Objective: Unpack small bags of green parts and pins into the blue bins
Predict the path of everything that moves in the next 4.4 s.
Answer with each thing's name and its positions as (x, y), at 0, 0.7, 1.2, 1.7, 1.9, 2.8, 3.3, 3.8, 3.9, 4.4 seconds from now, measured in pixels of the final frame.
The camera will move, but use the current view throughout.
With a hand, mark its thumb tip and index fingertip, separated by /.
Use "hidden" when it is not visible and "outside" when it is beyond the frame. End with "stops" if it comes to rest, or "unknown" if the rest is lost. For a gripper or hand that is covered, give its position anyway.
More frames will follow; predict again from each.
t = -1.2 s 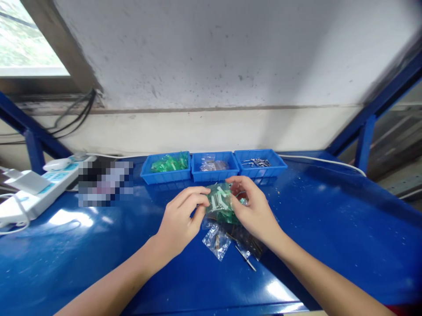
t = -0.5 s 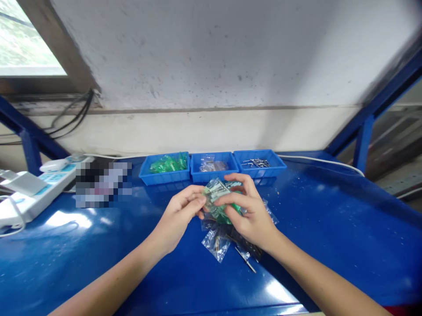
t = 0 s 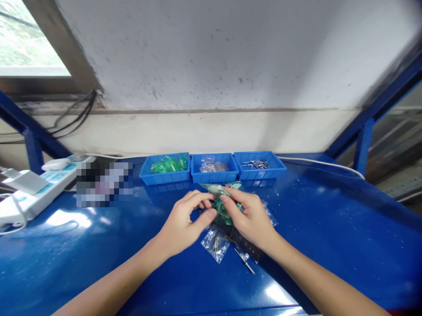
small green bag with white parts: (214, 190) (135, 158) (139, 157) (152, 167) stops
small bag of green parts: (224, 213) (224, 213) (224, 213) (224, 213) (224, 213) (202, 194) (216, 190) (199, 184) (203, 187) (214, 190)
left hand: (211, 206)/(217, 200) (134, 156)/(129, 154) (140, 156)/(136, 157) (157, 159)/(155, 164) (159, 161)/(160, 167) (201, 193)/(205, 202) (206, 207)/(215, 202) (196, 194)/(198, 189) (196, 198)/(201, 191) (199, 202)/(211, 200)
right hand: (224, 198)/(214, 200) (223, 201)/(212, 193) (227, 195)/(218, 192) (224, 197)/(217, 194) (227, 194)/(221, 191) (215, 213)/(209, 212) (225, 194)/(217, 195) (229, 206)/(232, 214) (229, 209)/(231, 212) (220, 201)/(210, 199)

